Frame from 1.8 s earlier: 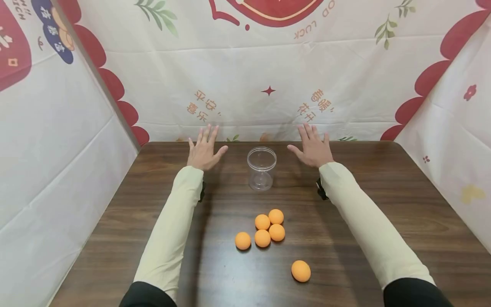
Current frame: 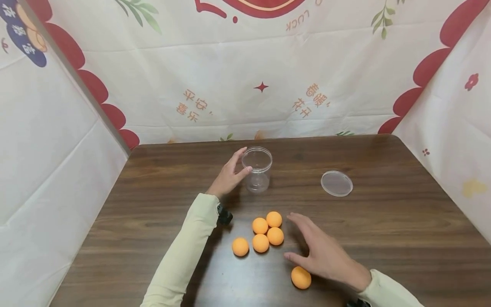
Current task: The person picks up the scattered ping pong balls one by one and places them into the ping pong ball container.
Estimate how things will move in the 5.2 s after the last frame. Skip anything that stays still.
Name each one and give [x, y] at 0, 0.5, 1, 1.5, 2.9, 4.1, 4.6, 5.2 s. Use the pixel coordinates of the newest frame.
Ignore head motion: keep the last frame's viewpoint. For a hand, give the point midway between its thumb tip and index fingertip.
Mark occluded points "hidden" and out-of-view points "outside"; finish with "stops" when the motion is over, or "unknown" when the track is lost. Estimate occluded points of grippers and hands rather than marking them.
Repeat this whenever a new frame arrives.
orange ping pong ball: [301, 277] [301, 277] [301, 277] [301, 274] [299, 228] [292, 186] [288, 169] [275, 157]
right hand: [294, 235] [292, 262] [296, 282] [299, 281] [299, 229] [295, 186] [291, 169] [277, 157]

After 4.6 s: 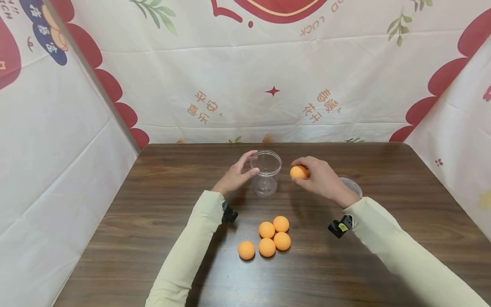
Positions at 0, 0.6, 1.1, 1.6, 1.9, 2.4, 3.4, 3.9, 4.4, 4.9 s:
orange ping pong ball: [298, 173] [285, 161] [276, 159] [273, 159] [272, 159] [273, 160] [269, 178] stops
right hand: [301, 173] [287, 161] [279, 159] [274, 159] [275, 160] [275, 159] [277, 161] [280, 164] [281, 174] [282, 187]

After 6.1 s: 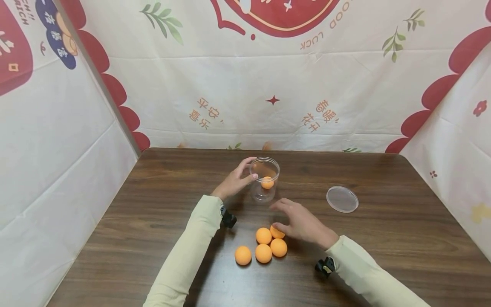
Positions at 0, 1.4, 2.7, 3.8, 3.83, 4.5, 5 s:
orange ping pong ball: [278, 231] [278, 228] [277, 222] [279, 202] [279, 202] [279, 192] [279, 185]
right hand: [279, 217] [278, 228] [277, 224] [279, 202] [278, 202] [279, 192] [279, 184]

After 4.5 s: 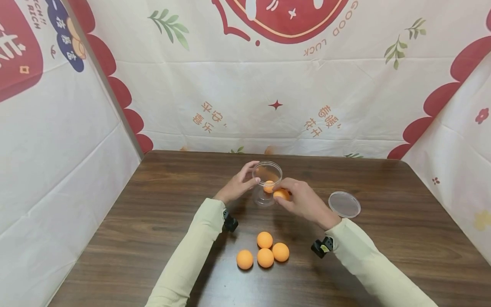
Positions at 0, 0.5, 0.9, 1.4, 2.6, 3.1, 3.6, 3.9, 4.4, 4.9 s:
orange ping pong ball: [282, 195] [282, 188] [282, 182] [282, 176] [271, 175] [260, 193] stops
right hand: [281, 195] [282, 188] [282, 181] [282, 175] [271, 174] [273, 174] [274, 175] [277, 175] [285, 179] [291, 201]

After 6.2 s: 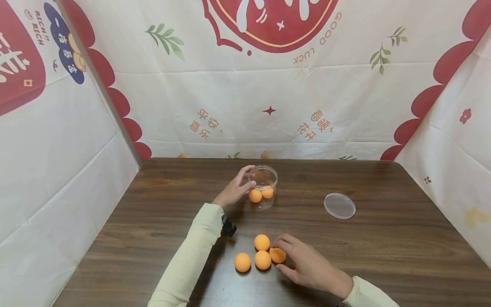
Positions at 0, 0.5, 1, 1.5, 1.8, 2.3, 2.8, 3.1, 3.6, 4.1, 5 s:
orange ping pong ball: [278, 254] [278, 255] [280, 258] [281, 258] [283, 254] [283, 241] [283, 221] [285, 207] [282, 196] [276, 183] [267, 176]
right hand: [281, 257] [280, 259] [281, 257] [281, 259] [282, 254] [283, 241] [283, 222] [284, 208] [282, 197] [277, 183] [268, 175]

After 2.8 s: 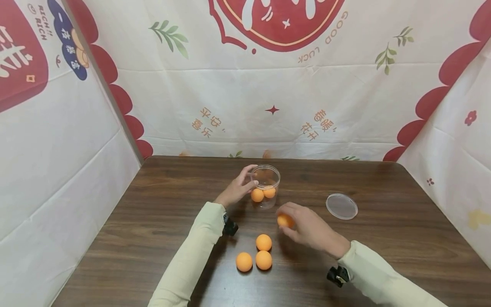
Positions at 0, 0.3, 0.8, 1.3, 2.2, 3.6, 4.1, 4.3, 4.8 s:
orange ping pong ball: [285, 221] [288, 207] [285, 196] [279, 183] [270, 176] [262, 183] stops
right hand: [286, 222] [287, 209] [285, 197] [280, 183] [271, 175] [276, 176] stops

